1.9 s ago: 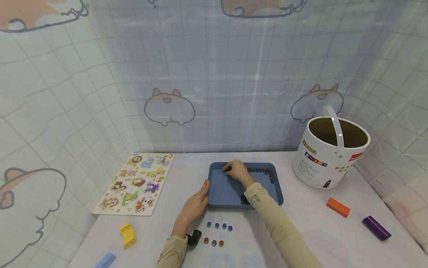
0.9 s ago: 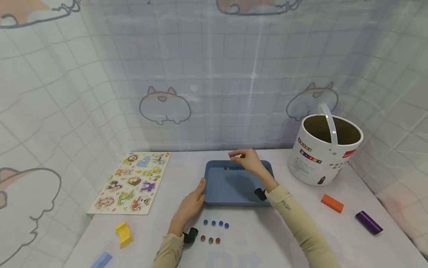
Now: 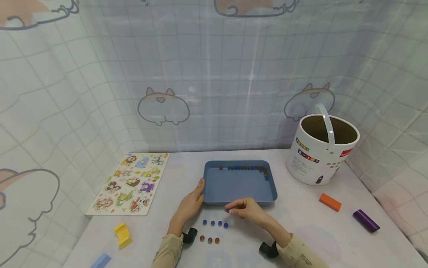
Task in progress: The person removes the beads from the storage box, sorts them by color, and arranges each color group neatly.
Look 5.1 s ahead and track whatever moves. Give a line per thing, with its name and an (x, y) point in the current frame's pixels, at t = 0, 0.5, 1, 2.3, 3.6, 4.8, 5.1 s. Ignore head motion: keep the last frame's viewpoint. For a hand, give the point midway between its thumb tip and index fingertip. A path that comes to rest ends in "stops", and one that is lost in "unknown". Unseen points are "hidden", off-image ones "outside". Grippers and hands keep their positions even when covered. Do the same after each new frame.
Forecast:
blue glass bead: (227, 211) (231, 222) stops
red glass bead: (221, 168) (221, 168) (221, 168) hidden (219, 190) (225, 242) (225, 241)
right hand: (222, 211) (225, 226) (224, 227) (202, 194) (212, 191) (218, 248) (220, 227)

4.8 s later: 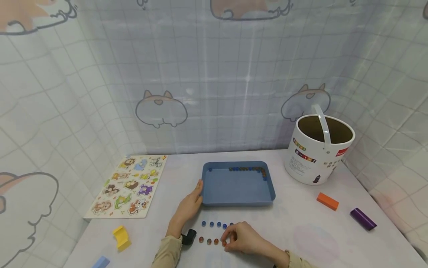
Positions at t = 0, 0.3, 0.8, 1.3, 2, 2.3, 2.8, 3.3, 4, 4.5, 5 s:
blue glass bead: (210, 169) (210, 169) (210, 169) (210, 169) (217, 184) (219, 188) (222, 194) (237, 216) (239, 226) stops
right hand: (217, 249) (219, 227) (212, 190) (202, 193) (198, 197) (198, 197) (216, 197) (232, 219) (234, 230) (235, 224) (237, 172)

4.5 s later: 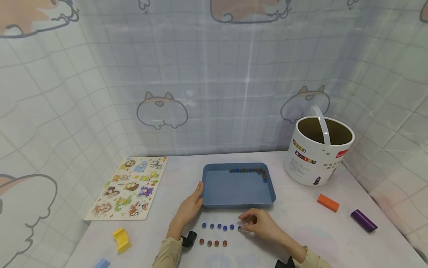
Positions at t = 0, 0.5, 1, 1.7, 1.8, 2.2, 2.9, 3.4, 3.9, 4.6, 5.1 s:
amber glass bead: (231, 170) (231, 170) (231, 170) hidden hidden hidden (233, 169) (238, 198) (233, 238) (232, 243) (232, 244)
right hand: (235, 225) (238, 173) (227, 165) (223, 172) (223, 173) (222, 173) (229, 171) (233, 199) (228, 241) (226, 248) (231, 225)

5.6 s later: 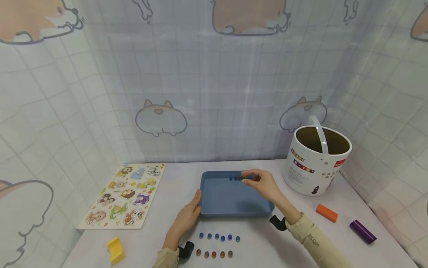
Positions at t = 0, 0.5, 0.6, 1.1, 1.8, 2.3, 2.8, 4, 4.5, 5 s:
blue glass bead: (231, 179) (231, 179) (231, 179) (231, 178) (230, 179) (233, 170) (242, 179) (243, 234) stops
right hand: (236, 180) (228, 168) (227, 170) (224, 178) (224, 180) (228, 171) (237, 180) (239, 234) (236, 239) (244, 212)

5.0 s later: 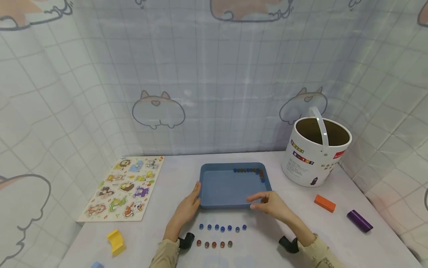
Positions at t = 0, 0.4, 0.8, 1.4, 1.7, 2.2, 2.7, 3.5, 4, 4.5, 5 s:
blue glass bead: hidden hidden hidden hidden hidden (240, 163) (247, 162) (252, 219) (251, 227) (252, 230) (252, 230)
right hand: (244, 205) (244, 167) (232, 164) (228, 171) (229, 173) (235, 163) (243, 162) (246, 219) (245, 231) (243, 220) (234, 173)

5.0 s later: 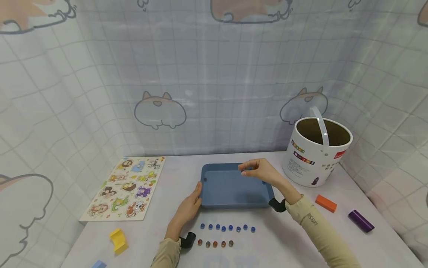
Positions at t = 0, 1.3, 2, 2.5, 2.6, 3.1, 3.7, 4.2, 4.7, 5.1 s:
amber glass bead: (205, 179) hidden hidden hidden (208, 201) (232, 198) (240, 237) (239, 244) stops
right hand: (235, 173) (209, 188) (204, 207) (200, 206) (202, 202) (225, 200) (235, 238) (232, 247) (235, 240) (243, 221)

